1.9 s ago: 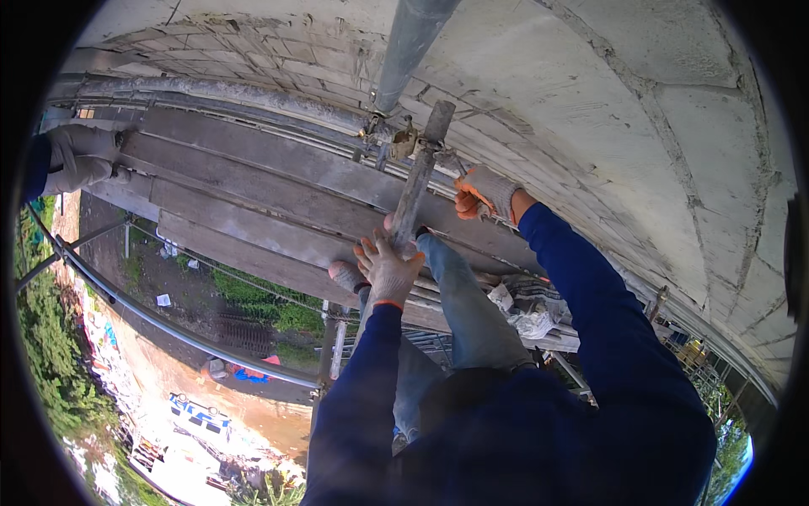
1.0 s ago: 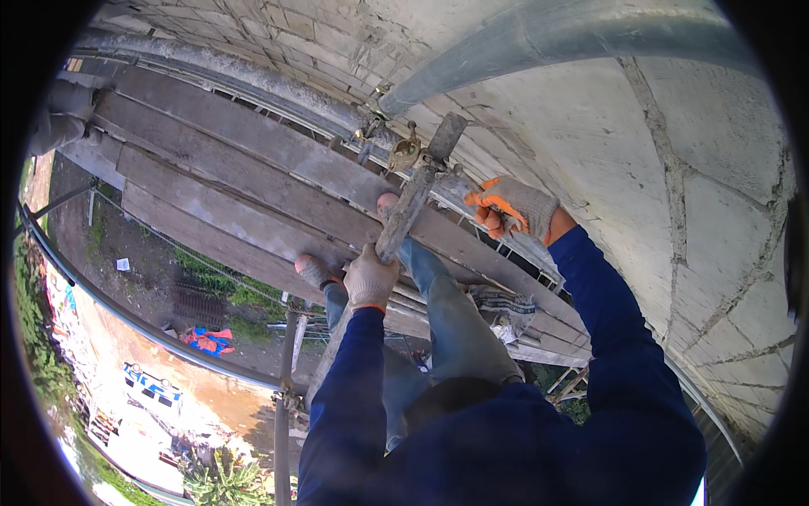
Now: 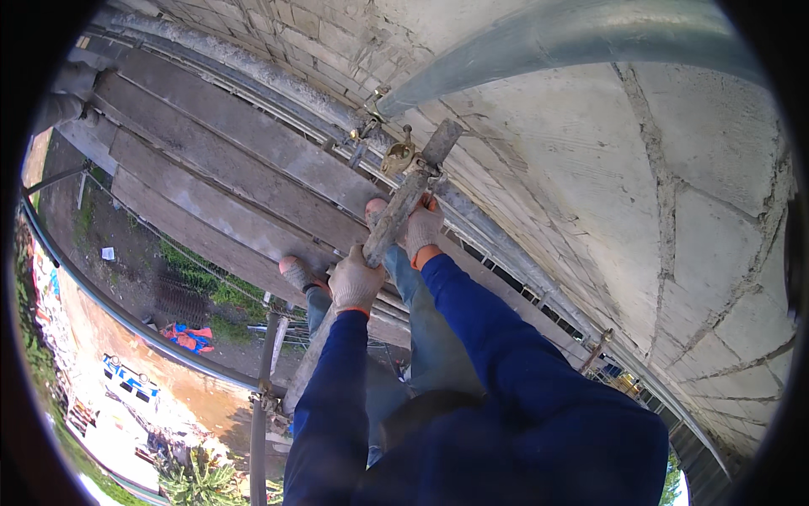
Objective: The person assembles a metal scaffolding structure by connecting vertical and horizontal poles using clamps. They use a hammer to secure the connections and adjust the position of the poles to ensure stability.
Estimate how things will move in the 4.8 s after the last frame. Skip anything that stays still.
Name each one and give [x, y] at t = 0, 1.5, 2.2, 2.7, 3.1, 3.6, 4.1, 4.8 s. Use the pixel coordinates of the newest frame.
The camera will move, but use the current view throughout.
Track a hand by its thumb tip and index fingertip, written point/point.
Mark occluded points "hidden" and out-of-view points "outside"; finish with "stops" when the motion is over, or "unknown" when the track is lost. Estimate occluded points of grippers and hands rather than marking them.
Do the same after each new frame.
short steel scaffold pole: [372, 256] [367, 257] [364, 257] [363, 278] [359, 276] [354, 269] [365, 250] [381, 242]
metal wrench: [429, 188] [422, 195] [443, 167] [432, 167] [443, 162] [451, 163] [437, 162] [438, 212]
brass scaffold clamp: [403, 157] [403, 157] [403, 157] [400, 157] [386, 150] [383, 150] [384, 151] [391, 155]
left hand: [376, 262]/[363, 252] [377, 263]/[359, 251] [385, 203]/[367, 196] [406, 159]/[399, 168] [396, 154]/[386, 161] [380, 157]/[369, 156] [372, 163]/[368, 159] [392, 177]/[380, 150]
right hand: [413, 198]/[413, 195] [407, 211]/[410, 210] [445, 169]/[444, 165] [445, 185]/[449, 182] [434, 178]/[442, 178] [443, 174]/[427, 173] [429, 175]/[415, 168] [443, 222]/[431, 230]

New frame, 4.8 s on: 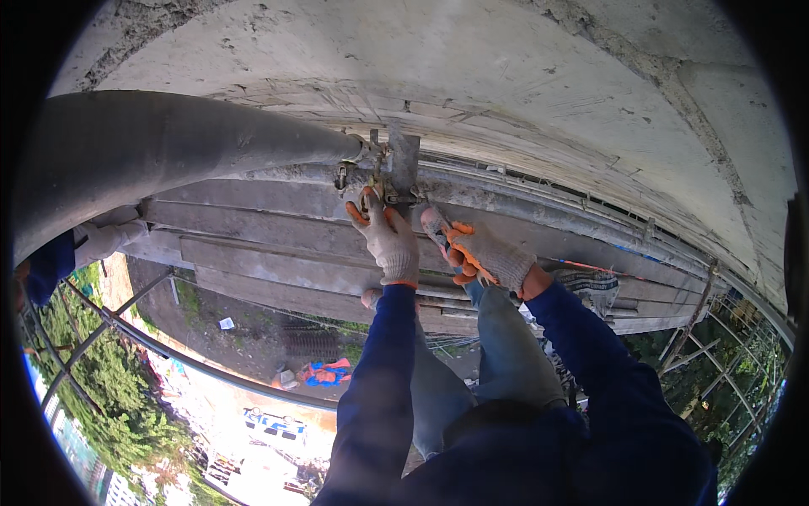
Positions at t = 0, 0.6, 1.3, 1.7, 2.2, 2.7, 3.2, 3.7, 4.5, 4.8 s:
short steel scaffold pole: [399, 272] [395, 270] [393, 282] [396, 287] [401, 289] [390, 280] [394, 283] stops
metal wrench: [442, 225] [425, 219] [450, 226] [445, 186] [447, 214] [448, 207] [444, 211] [449, 198] [456, 181] [460, 171]
left hand: [388, 209]/[366, 188] [412, 220]/[374, 201] [414, 217]/[380, 202] stops
right hand: [448, 234]/[444, 245] [428, 261]/[433, 252] [457, 240]/[447, 240] [463, 169]/[452, 187] [437, 245]/[441, 244] [434, 230]/[432, 231] [458, 205]/[454, 219] [423, 230]/[424, 230] [440, 188]/[436, 202] [438, 187]/[435, 188]

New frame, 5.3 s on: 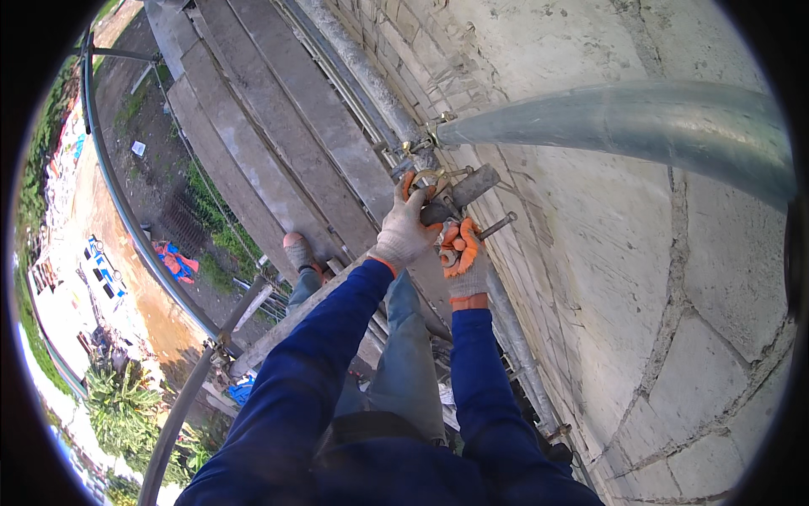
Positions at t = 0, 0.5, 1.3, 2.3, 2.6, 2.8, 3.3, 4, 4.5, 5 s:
short steel scaffold pole: [364, 266] [354, 271] [345, 281] [361, 270] [358, 273] [371, 266] [371, 265] [378, 261] [376, 261] [368, 263]
metal wrench: [489, 230] [481, 229] [486, 223] [465, 198] [471, 239] [455, 239] [459, 248] [429, 228] [445, 258] [466, 243]
brass scaffold clamp: [430, 185] [428, 184] [429, 176] [420, 162] [424, 171] [429, 167] [429, 171] [432, 166] [431, 164] [426, 167]
left hand: [437, 227]/[427, 192] [452, 209]/[430, 189] [443, 214]/[435, 189] [440, 210]/[451, 201] [448, 225]/[462, 208] [446, 222]/[455, 208] [439, 215]/[449, 203] [438, 205]/[454, 198] [440, 206]/[453, 200] [443, 211]/[451, 204]
right hand: [476, 224]/[460, 225] [473, 221]/[462, 222] [469, 219]/[456, 222] [453, 214]/[462, 213] [472, 251]/[456, 253] [453, 258]/[443, 255] [452, 252]/[442, 259] [419, 231]/[420, 233] [436, 268]/[431, 266] [460, 252]/[456, 263]

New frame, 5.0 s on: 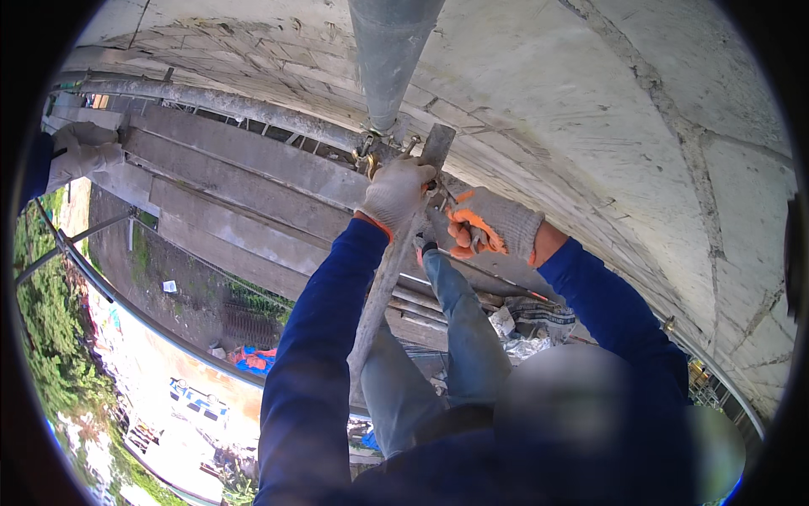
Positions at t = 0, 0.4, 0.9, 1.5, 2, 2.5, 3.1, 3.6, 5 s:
metal wrench: [455, 205] [442, 217] [461, 205] [454, 205] [439, 196] [455, 225] [460, 200] [456, 189] [455, 186]
right hand: [454, 217]/[457, 229] [431, 235]/[429, 236] [450, 223]/[448, 217] [467, 192]/[446, 205] [425, 200]/[421, 207] [459, 243]/[451, 240] [473, 213]/[464, 223] [467, 192]/[455, 201] [480, 175]/[472, 190]

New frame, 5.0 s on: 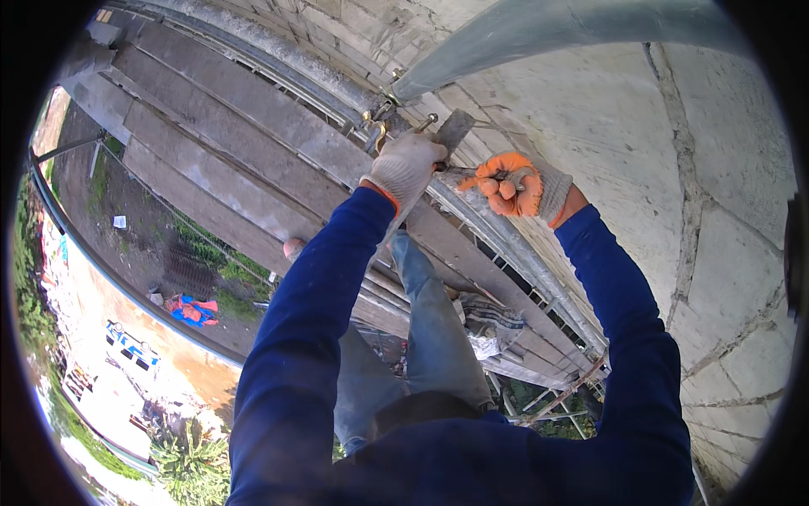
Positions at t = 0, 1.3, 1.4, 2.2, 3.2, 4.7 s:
short steel scaffold pole: [373, 247] [333, 304] [333, 306] [353, 290] [354, 313] [369, 371]
metal wrench: [464, 173] hidden hidden hidden hidden [635, 206]
brass scaffold clamp: [394, 137] [424, 112] [422, 110] [424, 126] [463, 136] [585, 205]
left hand: [430, 165]/[436, 159] [348, 271]/[325, 256] [330, 290]/[306, 280] [282, 379]/[279, 386] [291, 395]/[291, 397] [301, 449]/[278, 449]
right hand: [493, 169]/[478, 181] [429, 121]/[436, 97] [430, 116]/[437, 95] [430, 124]/[438, 121] [460, 121]/[469, 120] [613, 205]/[600, 200]

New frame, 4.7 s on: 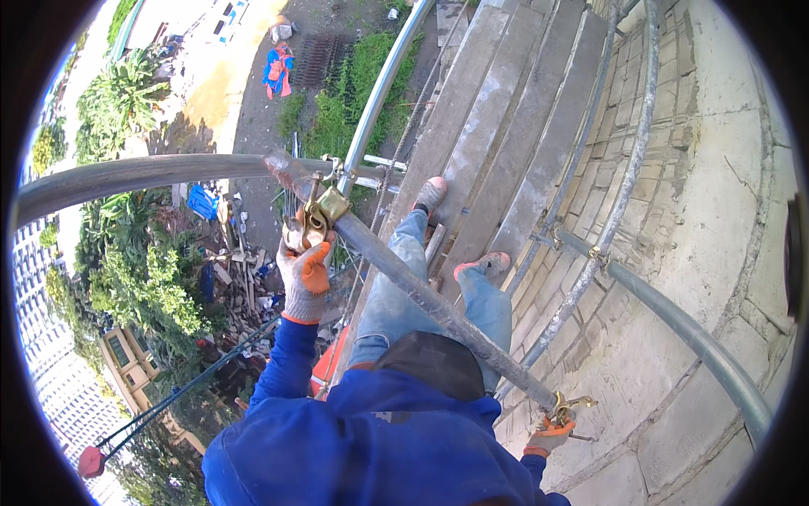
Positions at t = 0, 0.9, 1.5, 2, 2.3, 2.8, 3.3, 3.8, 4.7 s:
short steel scaffold pole: [423, 297] [468, 212] [496, 226] [527, 237] [539, 242] [524, 238] [506, 228] [522, 238] [548, 257]
metal wrench: [579, 438] [609, 297] [601, 304] [605, 297] [608, 295] [607, 306] [579, 296] [575, 288] [606, 334]
brass scaffold clamp: [564, 407] [586, 261] [587, 260] [596, 258] [597, 271] [598, 262] [584, 252] [579, 247] [598, 256]
left hand: [323, 244]/[303, 213] [328, 148]/[325, 148] [336, 142]/[327, 147] [471, 221]/[477, 205] [467, 214]/[471, 200] [461, 218]/[462, 212] [488, 235]/[497, 225] [588, 239]/[586, 235] [577, 282]/[579, 275]
right hand: [576, 423]/[569, 416] [596, 279]/[590, 282] [595, 282]/[592, 281] [600, 280]/[597, 277] [600, 288]/[601, 287] [603, 288]/[599, 287] [565, 276]/[566, 286] [559, 273]/[566, 276] [600, 324]/[601, 316]

